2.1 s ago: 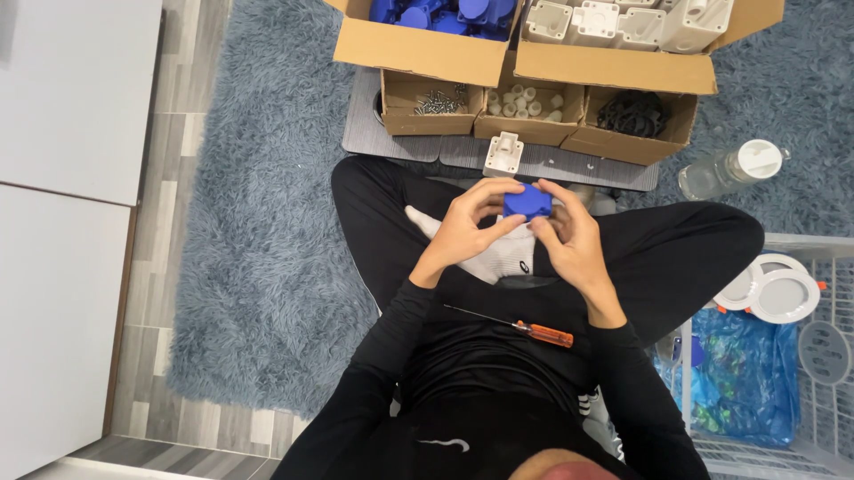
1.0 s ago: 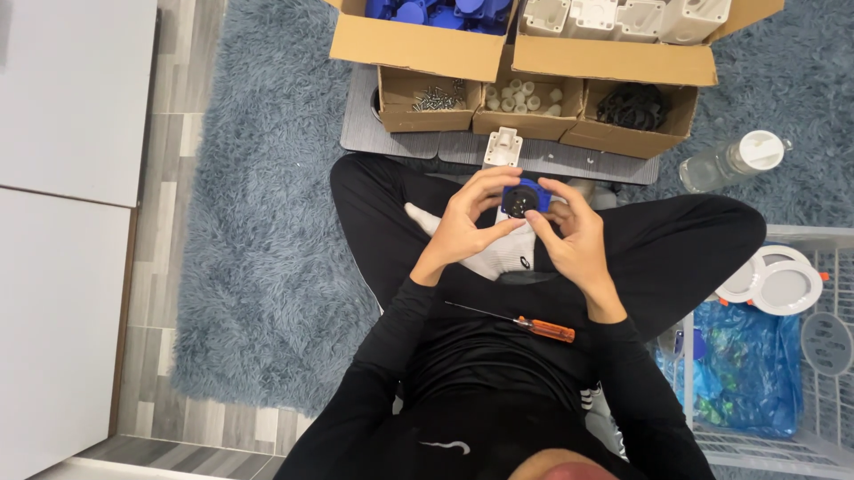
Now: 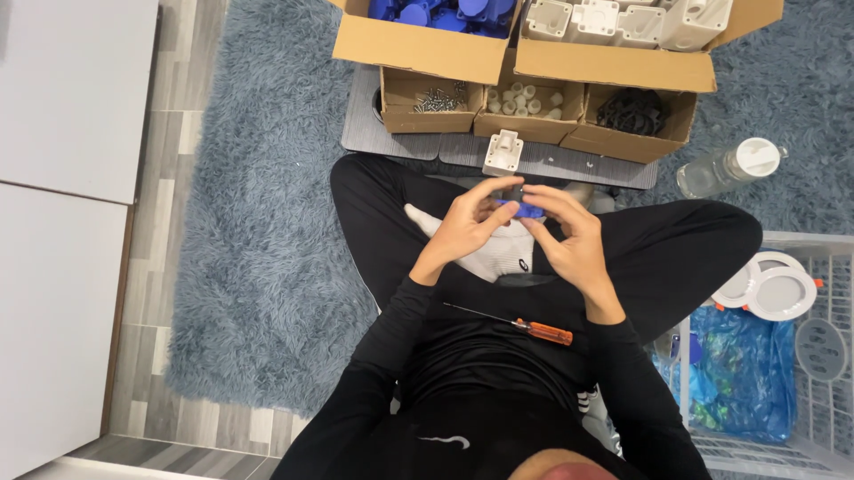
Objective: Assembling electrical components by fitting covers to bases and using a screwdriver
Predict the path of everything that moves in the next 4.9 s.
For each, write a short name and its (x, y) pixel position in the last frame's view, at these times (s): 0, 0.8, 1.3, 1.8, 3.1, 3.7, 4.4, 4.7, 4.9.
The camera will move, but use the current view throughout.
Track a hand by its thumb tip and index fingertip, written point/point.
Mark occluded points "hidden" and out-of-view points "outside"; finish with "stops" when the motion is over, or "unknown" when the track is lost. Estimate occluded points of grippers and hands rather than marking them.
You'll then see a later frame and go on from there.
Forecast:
blue plastic cover: (523, 205) (520, 197) (515, 181) hidden hidden hidden hidden hidden hidden
white plastic base housing: (503, 153) (503, 153) (503, 153) (503, 153) (507, 163) (515, 167) stops
left hand: (516, 207)/(519, 178) (517, 208)/(519, 177) (518, 193)/(522, 159) (482, 87)/(481, 62) (526, 178)/(507, 141) (525, 181)/(508, 159) stops
right hand: (522, 219)/(525, 196) (526, 216)/(529, 193) (550, 205)/(562, 206) (579, 206)/(610, 233) (534, 159)/(532, 159) (520, 149)/(517, 150) (523, 155)/(518, 151) stops

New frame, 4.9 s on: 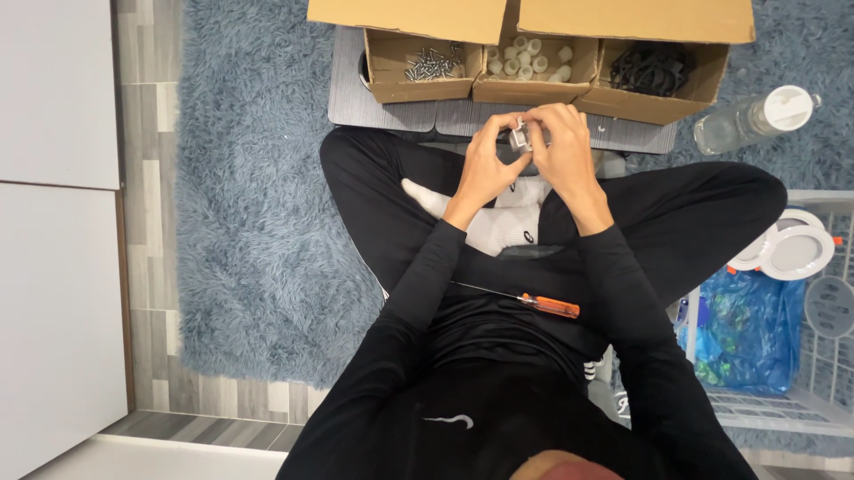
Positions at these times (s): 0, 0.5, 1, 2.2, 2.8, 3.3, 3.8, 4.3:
white plastic base housing: (520, 136) (520, 137) (521, 136) (523, 136) (529, 136) (539, 127) (535, 131) (529, 131)
left hand: (535, 156)/(518, 129) (535, 155)/(519, 129) (536, 154)/(521, 128) (537, 155)/(520, 128) (529, 159)/(521, 112) (541, 156)/(529, 108) stops
right hand: (531, 122)/(523, 119) (529, 123)/(522, 120) (529, 124)/(522, 121) (531, 124)/(524, 121) (549, 124)/(542, 106) (568, 114)/(571, 105) (567, 118)/(566, 116) (552, 120)/(545, 121)

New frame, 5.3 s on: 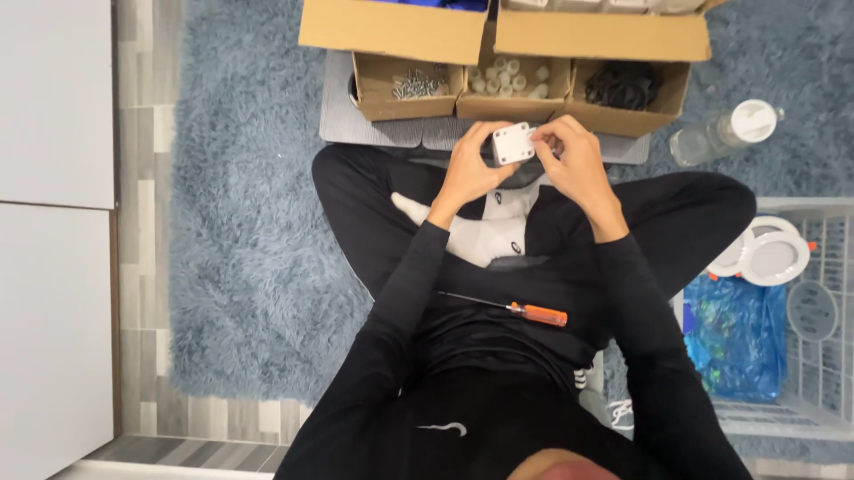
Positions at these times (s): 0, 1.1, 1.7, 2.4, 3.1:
white plastic base housing: (514, 144) (506, 162) stops
left hand: (517, 167)/(512, 125) (505, 182)/(503, 142) (508, 179)/(504, 137) (508, 181)/(505, 140) (492, 157)/(498, 127)
right hand: (537, 141)/(534, 138) (512, 176)/(514, 138) (519, 168)/(520, 132) (529, 154)/(523, 122) (514, 179)/(513, 132)

